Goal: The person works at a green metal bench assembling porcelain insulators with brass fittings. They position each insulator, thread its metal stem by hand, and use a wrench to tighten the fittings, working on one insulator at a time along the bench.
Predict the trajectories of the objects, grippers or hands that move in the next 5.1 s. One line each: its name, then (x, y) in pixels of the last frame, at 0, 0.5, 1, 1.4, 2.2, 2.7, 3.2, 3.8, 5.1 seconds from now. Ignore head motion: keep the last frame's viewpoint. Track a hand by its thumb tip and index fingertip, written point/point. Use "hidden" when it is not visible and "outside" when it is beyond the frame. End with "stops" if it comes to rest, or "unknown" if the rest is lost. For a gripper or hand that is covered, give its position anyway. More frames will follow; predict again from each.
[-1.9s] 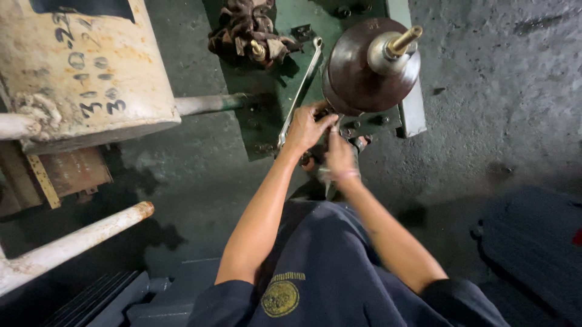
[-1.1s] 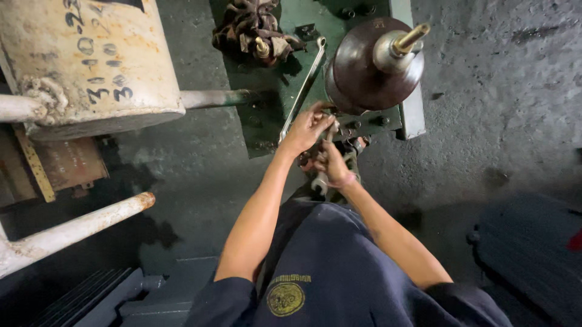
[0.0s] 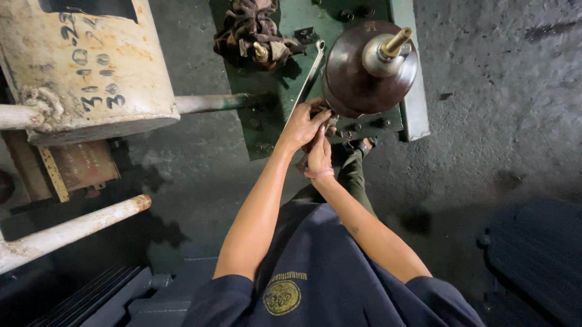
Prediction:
steel open-ended wrench: (318, 148) (332, 153) (324, 147) (368, 146) (333, 148) (321, 148) (324, 149) (324, 150) (357, 147)
right hand: (322, 127)/(307, 132) (332, 132)/(318, 141) (329, 126)/(315, 120) (351, 130)/(354, 134) (332, 116)/(327, 118) (329, 123)/(312, 123) (331, 129)/(316, 126) (331, 125)/(314, 128) (356, 130)/(346, 136)

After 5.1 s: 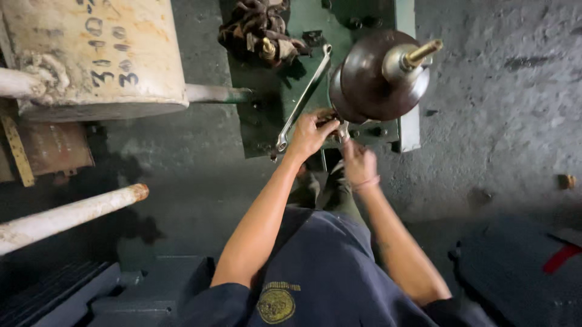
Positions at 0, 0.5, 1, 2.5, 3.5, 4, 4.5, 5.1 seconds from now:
steel open-ended wrench: (351, 154) (366, 148) (373, 143) (335, 154) (360, 144) (313, 148) (334, 149) (344, 134)
left hand: (338, 120)/(337, 112) (338, 122)/(334, 114) (338, 123)/(335, 113) (333, 115)/(335, 112) (334, 118)/(335, 110) (331, 118)/(334, 117) (348, 114)/(347, 103) (349, 102)/(348, 92)
right hand: (352, 138)/(340, 143) (353, 134)/(350, 135) (356, 133)/(359, 136) (332, 130)/(338, 117) (339, 125)/(345, 124) (327, 124)/(311, 122) (318, 137)/(321, 123) (332, 127)/(344, 105)

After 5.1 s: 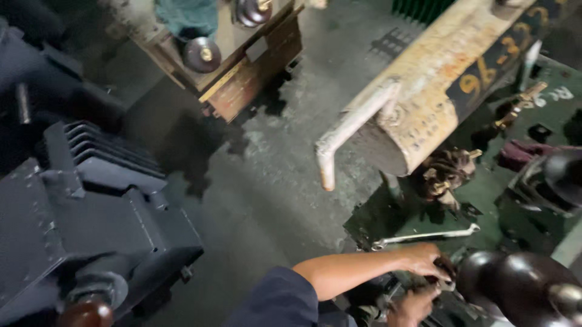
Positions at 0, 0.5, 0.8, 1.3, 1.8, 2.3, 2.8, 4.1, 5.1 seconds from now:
steel open-ended wrench: (418, 300) (436, 315) (411, 292) (417, 303) (427, 315) (450, 326) (419, 303) (445, 323) (401, 291)
left hand: (458, 285)/(461, 278) (454, 288)/(458, 277) (457, 280)/(462, 278) (455, 284)/(460, 277) (449, 284)/(453, 276) (445, 281)/(446, 274) (442, 276)/(441, 274) (436, 279)/(437, 272) (445, 279)/(445, 273)
right hand: (414, 284)/(439, 280) (445, 294)/(442, 295) (445, 279)/(429, 264) (437, 281)/(416, 274) (454, 304)/(433, 291) (448, 293)/(433, 296) (431, 281)/(441, 283) (426, 305)/(427, 303) (427, 281)/(426, 272)

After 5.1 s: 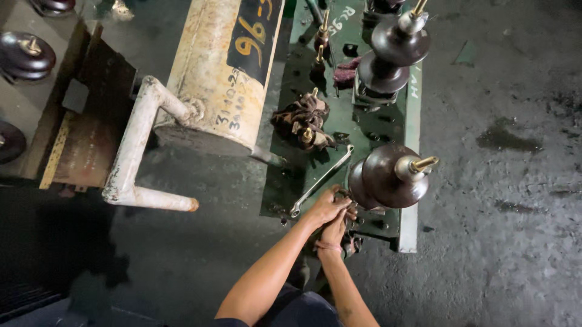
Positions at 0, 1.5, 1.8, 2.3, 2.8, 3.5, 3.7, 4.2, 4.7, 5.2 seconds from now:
steel open-ended wrench: (333, 230) (369, 228) (333, 226) (340, 232) (352, 231) (345, 223) (369, 218) (355, 225) (343, 224) (342, 230)
right hand: (344, 209)/(341, 202) (366, 217)/(363, 216) (345, 210)/(335, 205) (343, 211)/(334, 209) (354, 215)/(345, 223) (351, 206)/(342, 204) (361, 209)/(357, 196) (355, 220)/(363, 199) (346, 203)/(345, 197) (343, 214)/(342, 207)

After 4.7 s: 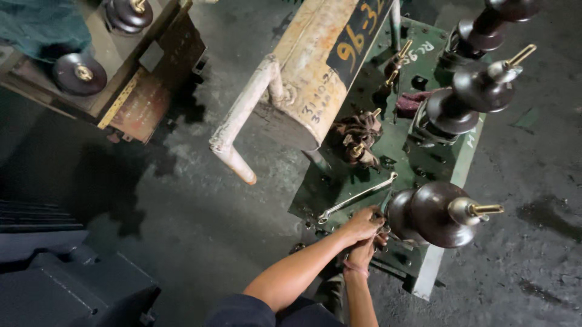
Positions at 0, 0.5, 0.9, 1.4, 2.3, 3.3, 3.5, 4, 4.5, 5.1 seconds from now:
steel open-ended wrench: (363, 249) (359, 255) (377, 260) (388, 269) (366, 267) (349, 260) (397, 270) (394, 267) (379, 268) (385, 261)
left hand: (386, 221)/(386, 221) (383, 222)/(384, 221) (380, 225)/(378, 222) (381, 227)/(379, 223) (375, 228)/(374, 226) (375, 229)/(373, 226) (377, 228)/(374, 224) (374, 227)/(370, 224) (365, 225)/(365, 222) (362, 224)/(362, 220)
right hand: (371, 229)/(371, 223) (365, 239)/(366, 232) (382, 245)/(374, 242) (382, 259)/(376, 252) (373, 245)/(366, 243) (369, 240)/(355, 239) (381, 260)/(373, 262) (378, 256)/(369, 250) (368, 250)/(365, 251) (370, 253)/(372, 254)

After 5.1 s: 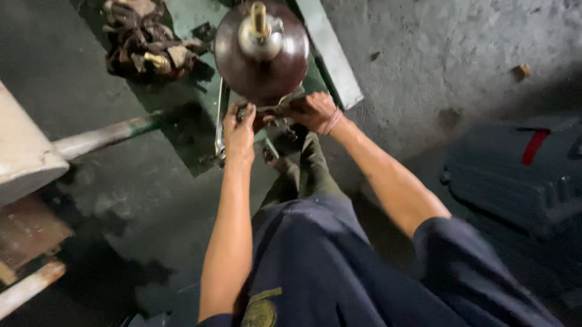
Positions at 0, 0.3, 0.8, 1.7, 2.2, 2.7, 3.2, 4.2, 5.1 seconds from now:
steel open-ended wrench: (300, 111) (264, 143) (290, 135) (312, 96) (312, 103) (311, 111) (297, 129) (290, 126) (297, 128)
left hand: (252, 105)/(250, 102) (252, 106)/(251, 102) (260, 101)/(258, 97) (263, 96)/(263, 97) (265, 96)/(265, 98) (264, 97)/(263, 96) (263, 98)/(263, 98) (265, 83)/(268, 83) (266, 90)/(270, 90)
right hand: (282, 120)/(287, 117) (259, 128)/(256, 135) (274, 120)/(268, 120) (296, 114)/(296, 112) (291, 116)/(292, 125) (289, 113)/(284, 117) (282, 110)/(282, 112) (281, 102)/(279, 108) (288, 113)/(285, 121)

